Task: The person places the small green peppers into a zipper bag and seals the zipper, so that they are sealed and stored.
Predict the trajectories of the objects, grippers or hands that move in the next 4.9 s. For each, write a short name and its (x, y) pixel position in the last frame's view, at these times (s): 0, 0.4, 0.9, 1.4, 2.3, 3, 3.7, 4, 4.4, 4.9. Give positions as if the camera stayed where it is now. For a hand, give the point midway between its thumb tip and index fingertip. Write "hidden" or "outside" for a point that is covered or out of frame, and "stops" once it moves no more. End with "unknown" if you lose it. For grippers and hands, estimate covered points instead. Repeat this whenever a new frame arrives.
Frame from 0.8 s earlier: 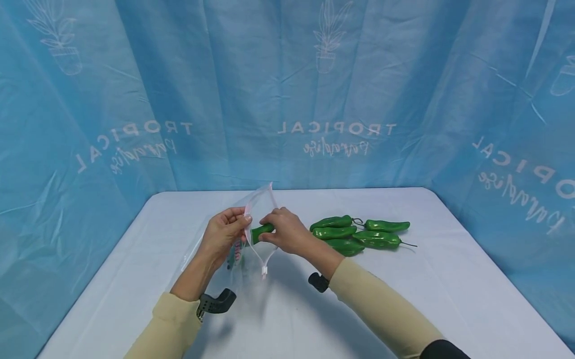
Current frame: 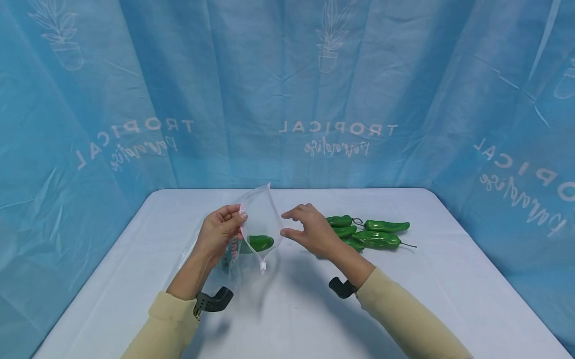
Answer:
green pepper: (347, 245) (347, 245) (347, 245) (347, 245) (337, 247) (338, 249) (336, 249) (334, 245) (328, 239) (324, 237)
right hand: (275, 225) (294, 228) (317, 234) (332, 240) (340, 244) (343, 247) (341, 248) (340, 243) (335, 239) (331, 237)

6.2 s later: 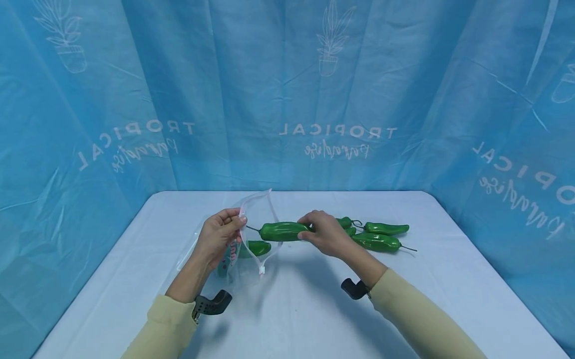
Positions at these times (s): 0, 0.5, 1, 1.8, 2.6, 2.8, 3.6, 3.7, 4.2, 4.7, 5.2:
green pepper: (284, 231) (275, 233) (266, 233) (253, 238) (250, 243) stops
right hand: (291, 230) (280, 228) (268, 227) (255, 228) (285, 229) (298, 231) (359, 234) (364, 235) (376, 237) (379, 242) (379, 246)

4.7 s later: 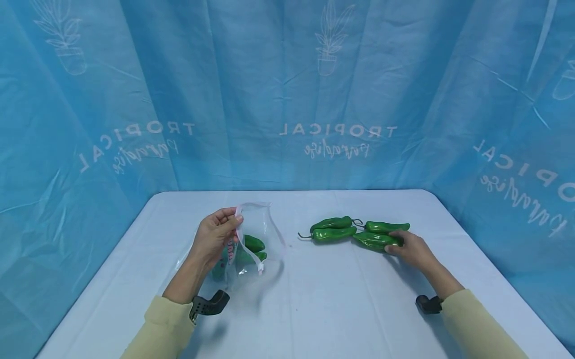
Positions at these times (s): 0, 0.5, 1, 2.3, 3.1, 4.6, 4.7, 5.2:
green pepper: (378, 241) (378, 246) (368, 246) (314, 239) (279, 238) (255, 247) (251, 244) (251, 244)
right hand: (380, 241) (380, 245) (369, 245) (319, 237) (283, 234) (259, 239) (263, 237) (291, 228)

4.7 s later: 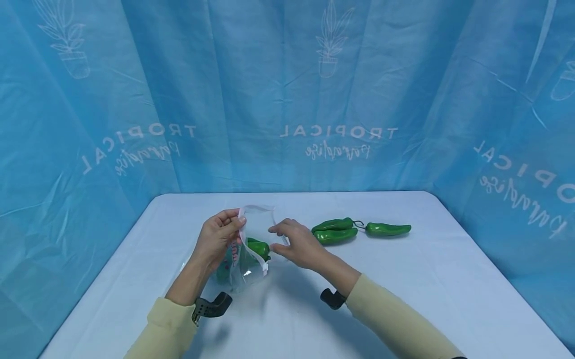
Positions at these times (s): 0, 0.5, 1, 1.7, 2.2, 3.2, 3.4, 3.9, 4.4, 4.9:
green pepper: (335, 236) (335, 236) (335, 236) (334, 236) (334, 236) (335, 235) (336, 236) (336, 236) (330, 235) (322, 235)
right hand: (264, 238) (292, 229) (316, 230) (332, 231) (335, 233) (339, 236) (340, 235) (343, 236) (338, 235) (330, 235)

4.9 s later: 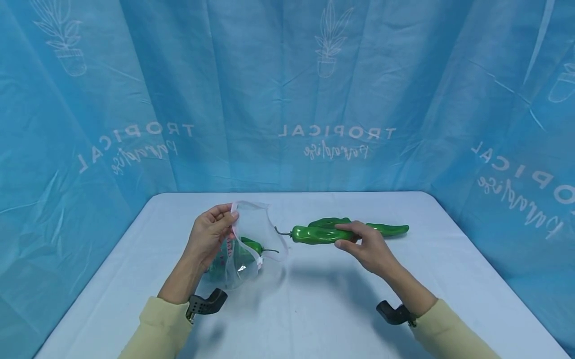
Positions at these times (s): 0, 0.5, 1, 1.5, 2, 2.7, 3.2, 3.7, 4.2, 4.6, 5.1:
green pepper: (321, 235) (298, 237) (284, 243) (271, 240) (261, 239) (250, 240) (250, 244) hidden hidden hidden hidden
right hand: (328, 235) (306, 235) (291, 240) (278, 238) (264, 236) (252, 235) (260, 234) (286, 231) (323, 229) (350, 227) (377, 223)

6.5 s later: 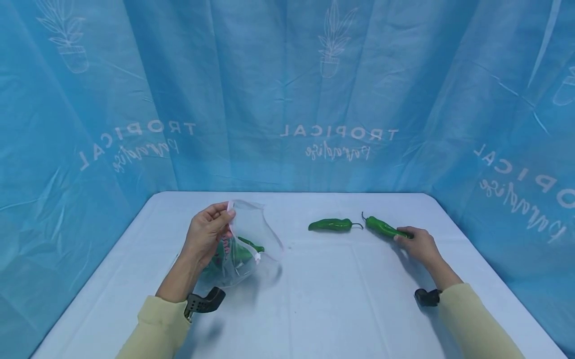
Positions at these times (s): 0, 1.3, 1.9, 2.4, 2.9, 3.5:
green pepper: (386, 230) (343, 235) (307, 243) (281, 236) (267, 230) (254, 231)
right hand: (389, 232) (348, 237) (314, 243) (287, 236) (270, 228) (253, 227)

